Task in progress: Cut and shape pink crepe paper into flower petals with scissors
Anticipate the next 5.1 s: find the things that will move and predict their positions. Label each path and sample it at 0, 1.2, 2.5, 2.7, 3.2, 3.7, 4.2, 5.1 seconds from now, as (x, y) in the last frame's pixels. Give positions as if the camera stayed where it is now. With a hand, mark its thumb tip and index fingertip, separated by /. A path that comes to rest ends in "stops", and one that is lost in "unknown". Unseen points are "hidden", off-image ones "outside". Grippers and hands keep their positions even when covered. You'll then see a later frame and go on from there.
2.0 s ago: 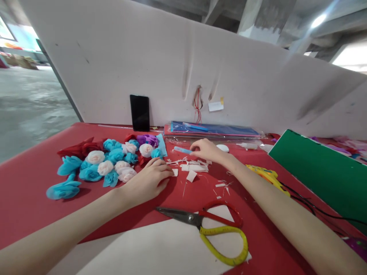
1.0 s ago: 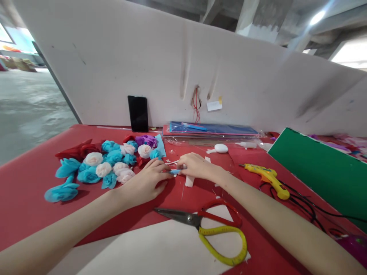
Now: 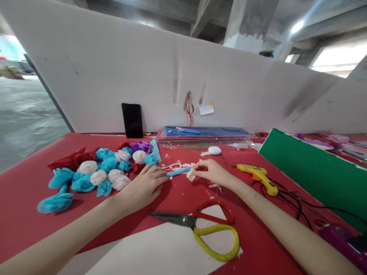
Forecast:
scissors with yellow and red handles: (194, 222) (194, 225) (237, 207) (231, 211) stops
long pale pink crepe paper strip: (140, 251) outside outside outside stops
pile of pale pink paper scraps: (190, 171) (195, 165) stops
left hand: (159, 182)/(171, 181) outside/(180, 273) (194, 265)/(202, 261) (202, 272)/outside outside (188, 225)/(190, 234) (201, 261)/(205, 255) (178, 204)/(175, 215)
right hand: (189, 173)/(190, 173) (208, 234)/(193, 221) (237, 212)/(228, 200) (234, 221)/(225, 206) (236, 224)/(225, 205) (238, 222)/(226, 204) (238, 222)/(227, 201) (237, 222)/(226, 204)

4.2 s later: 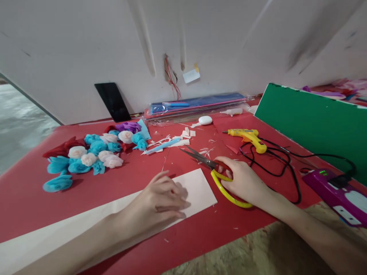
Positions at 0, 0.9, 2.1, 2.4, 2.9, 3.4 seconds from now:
scissors with yellow and red handles: (215, 168) (215, 170) (216, 167) (221, 160) (222, 164) (219, 168)
long pale pink crepe paper strip: (115, 218) (115, 218) (115, 218) (115, 218) (106, 230) (112, 237)
left hand: (184, 210)/(188, 206) (162, 170)/(161, 180) (161, 137)/(159, 130) (162, 174)/(162, 170) (155, 194)/(161, 192) (158, 195)/(160, 191)
right hand: (224, 179)/(214, 163) (222, 179)/(212, 166) (223, 177)/(214, 162) (219, 169)/(220, 157) (224, 169)/(218, 159) (221, 174)/(215, 162)

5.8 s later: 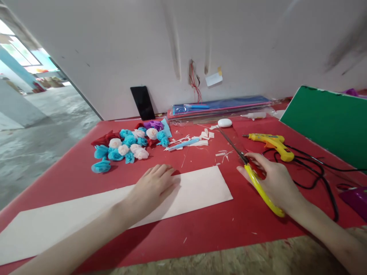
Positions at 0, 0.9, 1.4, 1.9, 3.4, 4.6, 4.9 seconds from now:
scissors with yellow and red handles: (247, 164) (256, 173) (246, 171) (247, 176) (245, 184) stops
long pale pink crepe paper strip: (129, 206) (139, 201) (136, 200) (136, 201) (138, 196) stops
left hand: (174, 181)/(177, 177) (179, 179)/(182, 176) (179, 172)/(181, 175) (175, 171)/(177, 175) (195, 177)/(198, 182) (193, 170)/(196, 167) (197, 166)/(194, 168)
right hand: (239, 167)/(243, 159) (256, 176)/(240, 161) (257, 175)/(239, 163) (259, 180)/(239, 168) (261, 184)/(236, 174) (260, 183)/(237, 174) (254, 183)/(237, 175)

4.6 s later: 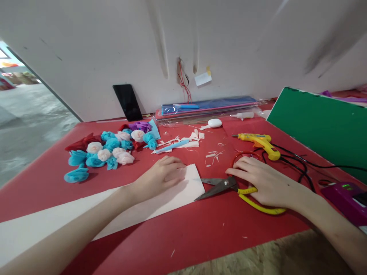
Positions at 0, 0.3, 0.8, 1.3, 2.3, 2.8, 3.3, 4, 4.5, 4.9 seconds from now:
scissors with yellow and red handles: (236, 185) (236, 185) (234, 190) (234, 192) (234, 190) (234, 187) (230, 189) (224, 192) (224, 194) (218, 194)
long pale pink crepe paper strip: (115, 210) (116, 210) (121, 205) (122, 203) (123, 206) (124, 206) (125, 204) (124, 205) stops
left hand: (182, 174)/(186, 170) (186, 169)/(183, 172) (187, 164)/(182, 172) (186, 168)/(187, 172) stops
right hand: (249, 183)/(227, 176) (243, 185)/(227, 176) (248, 187)/(224, 181) (247, 187)/(223, 183) (247, 183)/(224, 183) (246, 179)/(225, 179) (241, 181)/(223, 182) (238, 186)/(218, 183) (240, 189)/(218, 185) (231, 191)/(213, 185)

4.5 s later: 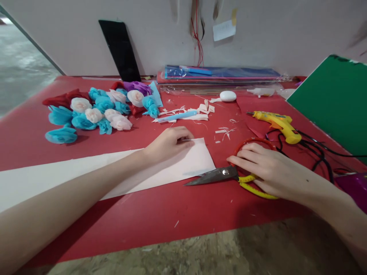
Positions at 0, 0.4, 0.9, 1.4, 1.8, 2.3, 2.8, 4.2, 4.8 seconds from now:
scissors with yellow and red handles: (234, 173) (227, 172) (226, 176) (223, 175) (224, 179) (215, 177) (213, 180) (228, 177) (236, 176)
long pale pink crepe paper strip: (119, 174) (118, 175) (111, 175) (107, 176) (107, 176) (107, 177) (104, 176) (114, 175) (117, 178)
left hand: (193, 142)/(191, 144) (192, 142)/(191, 145) (192, 142)/(192, 145) (191, 142)/(191, 145) (192, 142)/(191, 145) (191, 142)/(191, 146) (191, 142)/(192, 145) (208, 141)/(207, 136) (185, 144)/(188, 144)
right hand: (254, 169)/(229, 164) (242, 171)/(222, 163) (244, 174)/(223, 167) (239, 172)/(219, 167) (237, 177)/(220, 172) (228, 175)/(215, 172) (226, 180)/(211, 174) (246, 177)/(226, 170) (255, 176)/(231, 167)

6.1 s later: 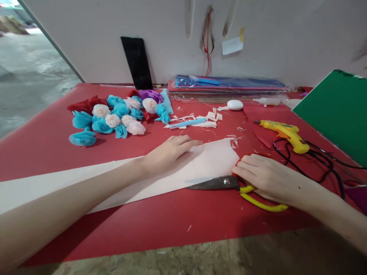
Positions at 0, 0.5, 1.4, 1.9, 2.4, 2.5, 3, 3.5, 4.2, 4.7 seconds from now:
scissors with yellow and red handles: (236, 183) (231, 184) (224, 185) (214, 186) (215, 187) (212, 187) (205, 190) (215, 191) (226, 190) (224, 189)
long pale pink crepe paper strip: (133, 180) (133, 180) (130, 181) (129, 180) (128, 181) (127, 182) (127, 181) (128, 183) (141, 180) (139, 184)
left hand: (192, 152)/(201, 145) (192, 152)/(201, 145) (193, 153)/(201, 146) (193, 152)/(201, 146) (193, 152)/(201, 145) (193, 152)/(201, 146) (193, 152)/(201, 146) (198, 150)/(206, 145) (197, 151)/(205, 145) (181, 157)/(191, 153)
right hand: (248, 174)/(235, 176) (244, 183)/(229, 179) (234, 186)/(225, 182) (223, 178)/(216, 178) (224, 188)/(214, 180) (221, 188)/(213, 181) (213, 182)/(207, 182) (224, 190)/(215, 184) (235, 190)/(224, 183) (235, 189)/(221, 181)

